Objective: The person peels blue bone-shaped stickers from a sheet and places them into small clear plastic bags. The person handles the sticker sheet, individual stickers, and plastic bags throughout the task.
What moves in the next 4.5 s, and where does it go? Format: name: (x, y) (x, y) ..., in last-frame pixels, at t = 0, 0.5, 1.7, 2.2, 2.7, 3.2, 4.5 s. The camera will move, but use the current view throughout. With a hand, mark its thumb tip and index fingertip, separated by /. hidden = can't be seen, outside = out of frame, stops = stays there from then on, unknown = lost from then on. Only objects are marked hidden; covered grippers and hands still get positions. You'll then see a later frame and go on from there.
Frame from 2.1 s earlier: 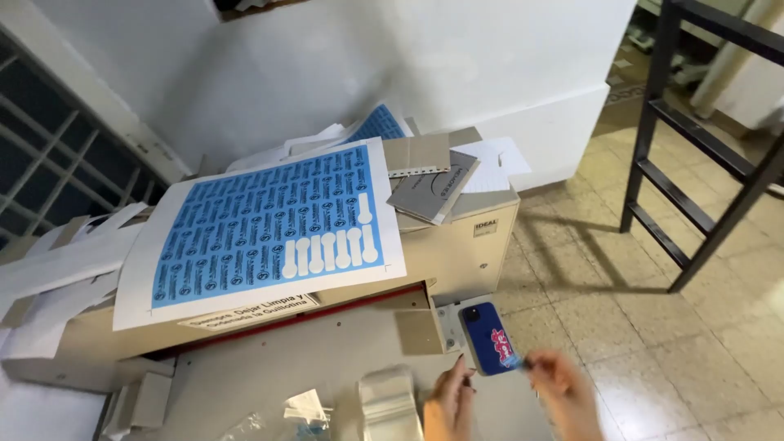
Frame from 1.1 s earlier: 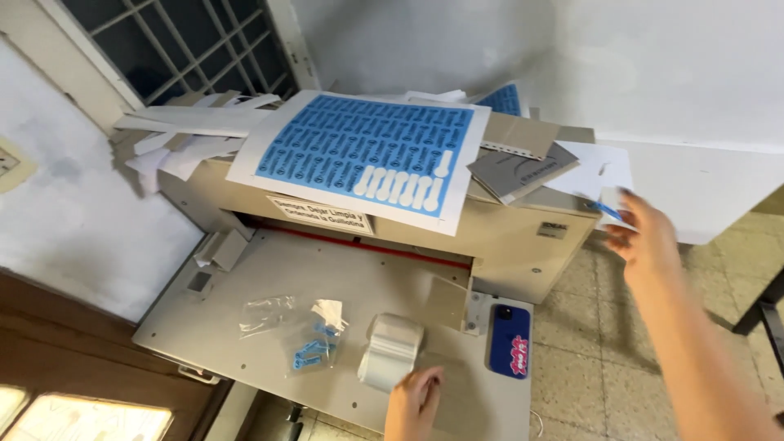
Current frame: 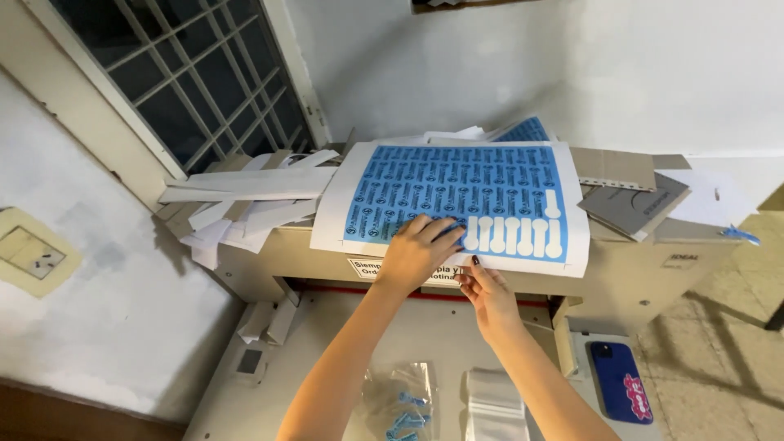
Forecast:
blue bone-shaped sticker: (459, 233) (444, 243) (503, 262) (532, 230) (488, 250) (482, 266) (458, 232)
blue bone-shaped sticker: hidden hidden hidden (452, 221) (476, 215) (490, 205) (488, 192)
left hand: (458, 244)/(462, 229) (418, 242)/(426, 256) (447, 239)/(451, 231) (447, 232)/(449, 218) (437, 250)/(434, 220) (436, 242)/(436, 232) (421, 240)/(422, 222)
right hand: (473, 260)/(470, 267) (467, 283)/(447, 289) (465, 250)/(463, 230) (457, 263)/(502, 227) (457, 256)/(474, 223) (446, 258)/(468, 230) (432, 248)/(440, 216)

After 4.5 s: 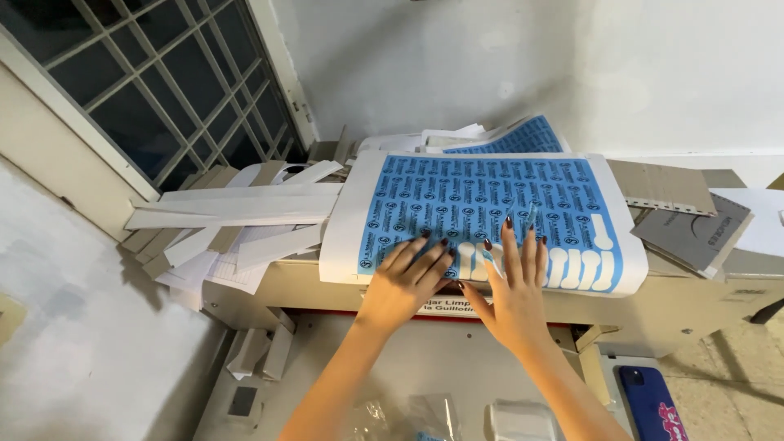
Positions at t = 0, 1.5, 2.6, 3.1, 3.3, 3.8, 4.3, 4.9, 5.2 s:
blue bone-shaped sticker: (492, 262) (627, 275) (662, 316) (628, 315) (642, 308) (651, 295) (756, 361) outside outside
blue bone-shaped sticker: (533, 218) (574, 231) (618, 244) (632, 249) (638, 248) (612, 247) (706, 289) outside outside
blue bone-shaped sticker: hidden (548, 234) (580, 246) (599, 251) (606, 251) (583, 252) (678, 283) outside outside
blue bone-shaped sticker: hidden (498, 261) (532, 267) (575, 271) (582, 273) (545, 273) (627, 296) outside outside
blue bone-shaped sticker: hidden (420, 257) (420, 257) (420, 257) (420, 257) (413, 237) (597, 390) outside outside
left hand: (448, 271)/(452, 253) (512, 301)/(494, 278) (480, 319)/(490, 289) (420, 272)/(418, 260) (424, 269)/(420, 261) (401, 247)/(414, 235) (614, 414)/(628, 414) outside outside
right hand: (463, 282)/(477, 248) (535, 322)/(589, 261) (550, 346)/(619, 287) (532, 315)/(602, 282) (541, 312)/(614, 274) (550, 331)/(608, 292) (612, 429)/(610, 408) outside outside

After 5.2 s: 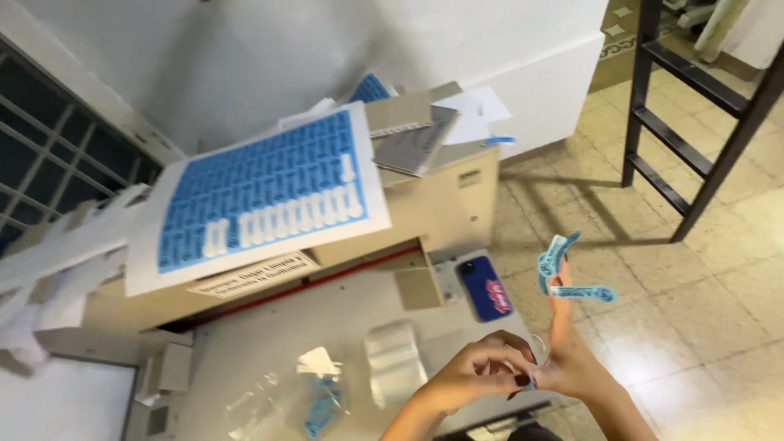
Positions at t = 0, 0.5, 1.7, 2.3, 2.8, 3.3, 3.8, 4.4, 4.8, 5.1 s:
blue bone-shaped sticker: (582, 293) (639, 296) (654, 316) (610, 399) (599, 415) (611, 397) (616, 393) (585, 337) (578, 340) (592, 338)
blue bone-shaped sticker: (567, 245) (622, 298) hidden (597, 391) (583, 411) (593, 391) (597, 387) (570, 340) (564, 341) (579, 339)
blue bone-shaped sticker: (554, 255) (612, 310) (629, 332) (566, 374) (550, 376) (563, 360) (573, 371) (555, 337) (550, 339) (568, 336)
blue bone-shaped sticker: (543, 273) (606, 324) hidden (571, 312) (562, 319) (578, 300) (554, 329) (531, 325) stops
blue bone-shaped sticker: (533, 381) (546, 355) (531, 313) stops
left hand: (523, 382)/(531, 375) (535, 356)/(529, 353) (524, 312)/(521, 318) (531, 309)/(535, 320) (553, 334)/(546, 329) (533, 317)/(533, 318) (546, 317)/(540, 305) (520, 347)/(520, 333) (530, 352)/(520, 331) (529, 352)/(519, 330)
right hand: (505, 374)/(555, 268) (609, 333)/(625, 304) (631, 350)/(641, 321) (589, 347)/(569, 328) (566, 368)/(554, 326) (576, 347)/(568, 310) (576, 343)/(562, 344) (539, 318)/(541, 327) (533, 319)/(535, 325) (553, 319)/(556, 317)

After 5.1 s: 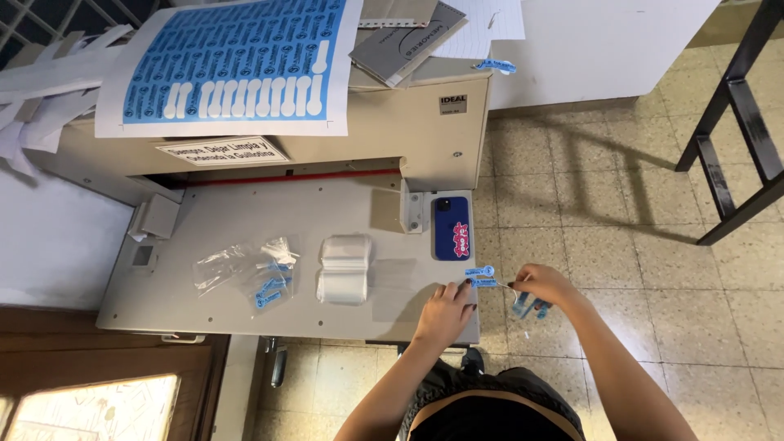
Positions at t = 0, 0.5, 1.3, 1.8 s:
blue bone-shaped sticker: (541, 310) (516, 320) (512, 324) (501, 320)
blue bone-shaped sticker: (529, 307) (511, 311) (510, 316) (492, 306)
blue bone-shaped sticker: (519, 303) (486, 293) stops
left hand: (470, 306)/(470, 284) (464, 307)/(472, 283) (468, 310)/(470, 294) (464, 320)/(470, 297)
right hand: (510, 283)/(516, 282) (499, 296)/(498, 283) (506, 289)/(506, 274) (500, 287)/(503, 265)

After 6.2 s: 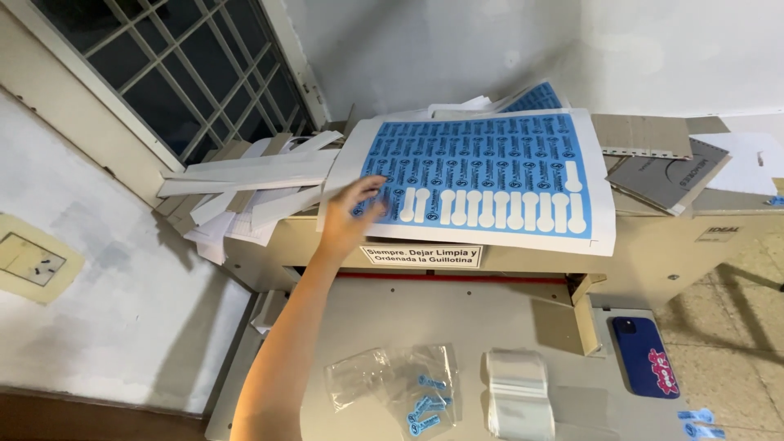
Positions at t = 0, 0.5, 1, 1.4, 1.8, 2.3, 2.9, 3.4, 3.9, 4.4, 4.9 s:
blue bone-shaped sticker: (393, 203) (357, 160) (475, 297) (507, 272) (451, 274) (445, 264) (449, 243) (451, 233) (464, 237) hidden hidden
blue bone-shaped sticker: (434, 206) (434, 206) (434, 206) (434, 206) (434, 206) (434, 206) (434, 206) (434, 206) (434, 206) (419, 184) (400, 262)
left hand: (388, 210)/(383, 183) (342, 169)/(356, 173) (463, 295)/(462, 292) (437, 263)/(442, 248) (438, 219)/(436, 203) (435, 228)/(435, 210) (441, 220)/(440, 197) (445, 216)/(441, 193) (442, 215)/(442, 200) (413, 185)/(421, 184) (387, 271)/(383, 226)

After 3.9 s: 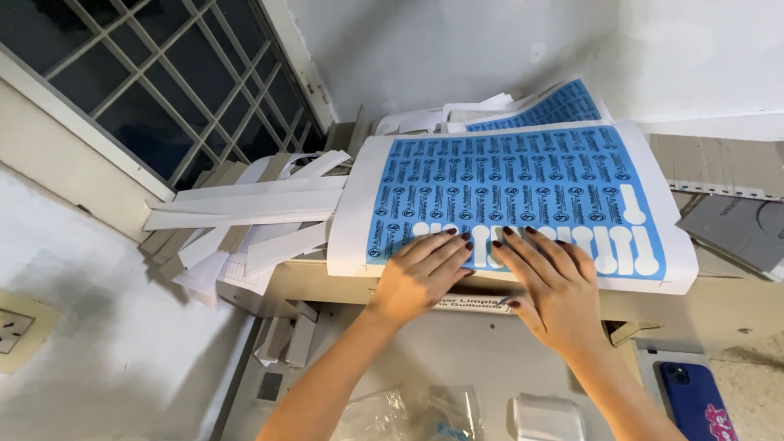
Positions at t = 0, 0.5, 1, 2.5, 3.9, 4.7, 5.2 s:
blue bone-shaped sticker: (500, 304) hidden hidden (407, 312) (416, 328) (403, 299) (398, 298)
blue bone-shaped sticker: (466, 247) (441, 229) (419, 329) (459, 330) (454, 328) (454, 328) (446, 319)
blue bone-shaped sticker: (400, 247) (400, 247) (400, 247) (400, 247) (400, 247) (407, 241) (397, 225)
left hand: (470, 266)/(470, 249) (435, 232)/(444, 229) (404, 345)/(398, 279) (449, 338)/(418, 278) (451, 332)/(418, 280) (447, 332)/(418, 279) (441, 323)/(406, 277)
right hand: (502, 301)/(494, 245) (503, 298)/(496, 246) (505, 295)/(496, 246) (423, 300)/(411, 255) (433, 314)/(413, 272) (418, 289)/(417, 232) (414, 285)/(406, 225)

